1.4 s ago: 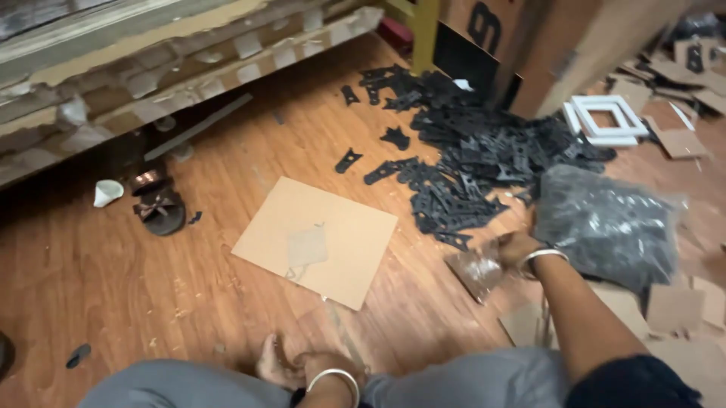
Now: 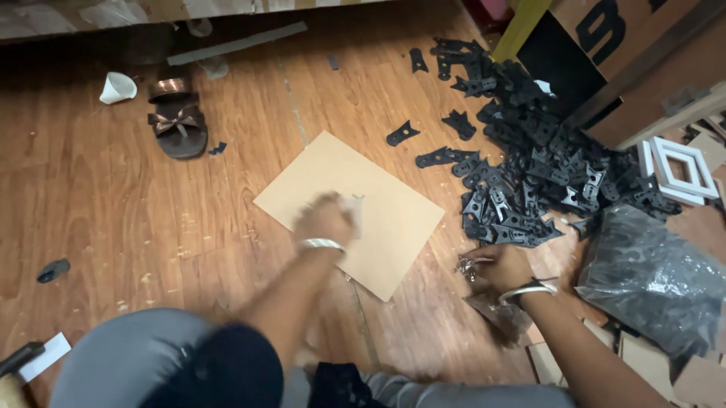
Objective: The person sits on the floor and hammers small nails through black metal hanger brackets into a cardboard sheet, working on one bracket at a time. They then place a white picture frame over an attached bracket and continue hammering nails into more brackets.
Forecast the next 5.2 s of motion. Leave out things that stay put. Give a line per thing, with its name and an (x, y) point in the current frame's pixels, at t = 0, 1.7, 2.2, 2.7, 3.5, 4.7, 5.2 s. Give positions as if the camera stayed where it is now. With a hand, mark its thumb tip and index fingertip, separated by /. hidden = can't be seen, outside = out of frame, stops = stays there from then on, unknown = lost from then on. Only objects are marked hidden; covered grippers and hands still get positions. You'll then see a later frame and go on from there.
large cardboard sheet: (349, 215) (358, 202) (358, 202) (358, 202) (369, 232) (361, 235) (361, 235)
small cardboard square: (347, 216) (360, 210) (360, 210) (360, 210) (359, 244) (373, 235) (367, 231)
wooden-handled hammer: (11, 383) hidden hidden (449, 260) (528, 209) (413, 245) (399, 245)
right hand: (479, 274)/(470, 260) (468, 314)/(473, 304) (457, 286)/(459, 260) (436, 246)/(427, 246) (499, 221)/(527, 232) (401, 264)/(407, 258) (384, 258)/(394, 257)

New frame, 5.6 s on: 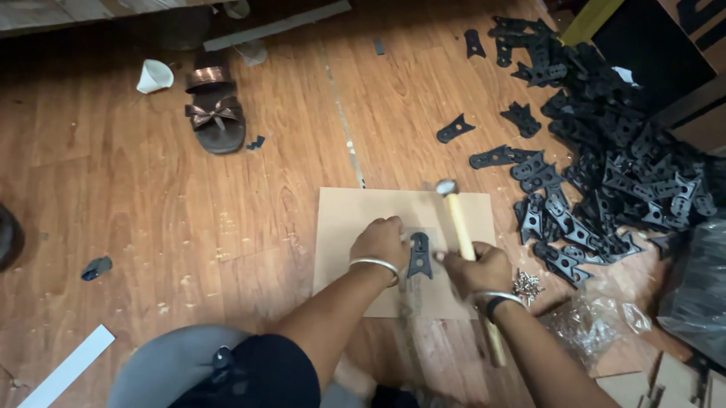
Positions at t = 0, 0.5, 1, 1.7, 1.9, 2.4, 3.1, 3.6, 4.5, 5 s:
wooden-handled hammer: (466, 249) (448, 248) (447, 248) (462, 248) stops
left hand: (405, 248)/(401, 230) (412, 249)/(396, 247) (410, 250)/(393, 248) (415, 248)/(394, 247) (405, 232)/(382, 236) (389, 219)/(383, 228) (404, 256)/(392, 233) (410, 254)/(391, 232) (416, 257)/(391, 232) (412, 250)/(391, 228)
right hand: (437, 259)/(448, 262) (427, 247)/(445, 255) (424, 245)/(444, 256) (453, 238)/(476, 242) (461, 234)/(478, 238) (435, 239)/(444, 248) (433, 243)/(437, 246) (425, 251)/(438, 249) (426, 249)/(438, 248) (440, 240)/(441, 242)

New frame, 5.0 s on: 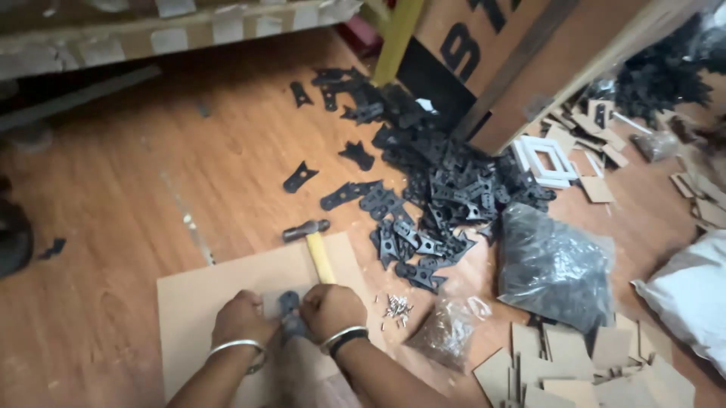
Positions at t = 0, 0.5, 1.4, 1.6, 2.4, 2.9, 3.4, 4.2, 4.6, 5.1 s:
black hanger bracket: (292, 316) (297, 316) (300, 315) (301, 316) (295, 319) (296, 319) (297, 319) (296, 321) (305, 318) (308, 313)
left hand: (290, 315)/(264, 298) (293, 320)/(261, 303) (294, 321)/(265, 303) (294, 319)/(266, 303) (290, 319)/(262, 306) (291, 322)/(262, 307) (291, 323)/(264, 308) (295, 319)/(262, 307) (298, 317)/(266, 306) (306, 313)/(271, 300)
right hand: (312, 298)/(315, 298) (306, 306)/(312, 305) (305, 309)/(316, 306) (307, 310)/(317, 306) (304, 316)/(315, 312) (304, 316)/(314, 313) (304, 318)/(314, 315) (307, 319)/(315, 320) (405, 284)/(406, 282) (393, 292)/(395, 297)

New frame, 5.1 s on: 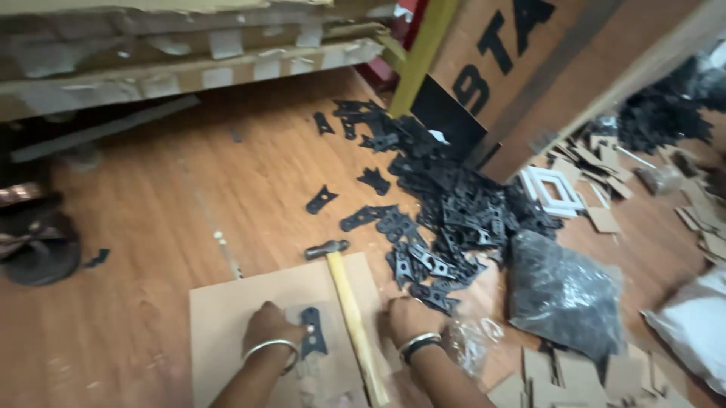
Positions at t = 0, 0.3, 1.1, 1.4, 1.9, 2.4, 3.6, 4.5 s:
right hand: (394, 312)/(395, 318) (393, 299)/(391, 302) (370, 294)/(372, 294) (336, 300)/(336, 301) (317, 309)/(315, 308) (319, 304)/(314, 311) (315, 308)/(318, 310) (344, 280)/(346, 281)

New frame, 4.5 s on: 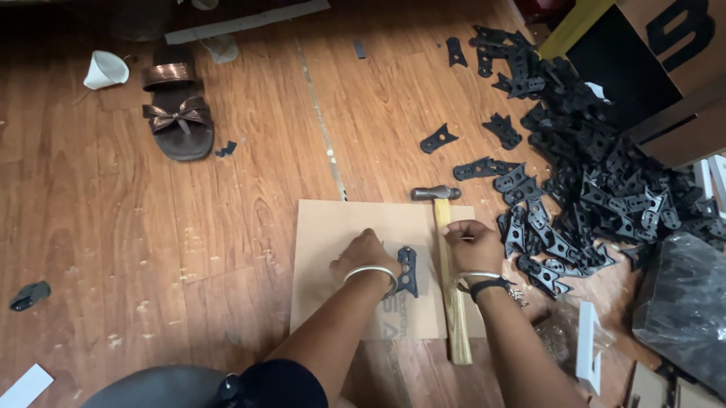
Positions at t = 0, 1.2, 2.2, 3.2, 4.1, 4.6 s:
wooden-handled hammer: (448, 270) (448, 270) (468, 270) (460, 274) (490, 246) (453, 288)
left hand: (399, 269)/(373, 245) (390, 272)/(369, 245) (403, 273)/(370, 247) (403, 268)/(343, 223) stops
right hand: (449, 229)/(449, 230) (404, 249)/(404, 249) (445, 263)/(454, 265) (476, 306)/(482, 286) (475, 288)/(490, 273) (472, 299)/(482, 287)

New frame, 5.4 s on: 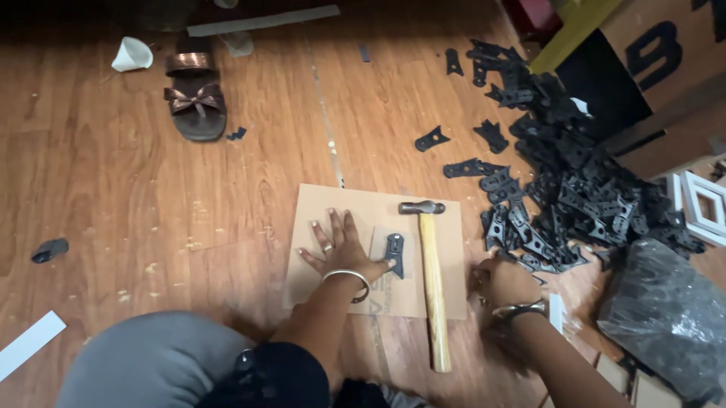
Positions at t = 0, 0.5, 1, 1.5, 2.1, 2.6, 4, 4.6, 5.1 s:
wooden-handled hammer: (432, 281) (432, 281) (432, 281) (432, 281) (432, 281) (432, 281) (443, 284) (450, 279) (475, 254)
right hand: (478, 275)/(478, 272) (488, 276)/(487, 273) (471, 267)/(470, 265) (403, 248)/(405, 248) (405, 249)/(409, 252) (410, 255)/(412, 254) (465, 317)/(469, 302) (469, 314)/(481, 298) (470, 289)/(483, 272)

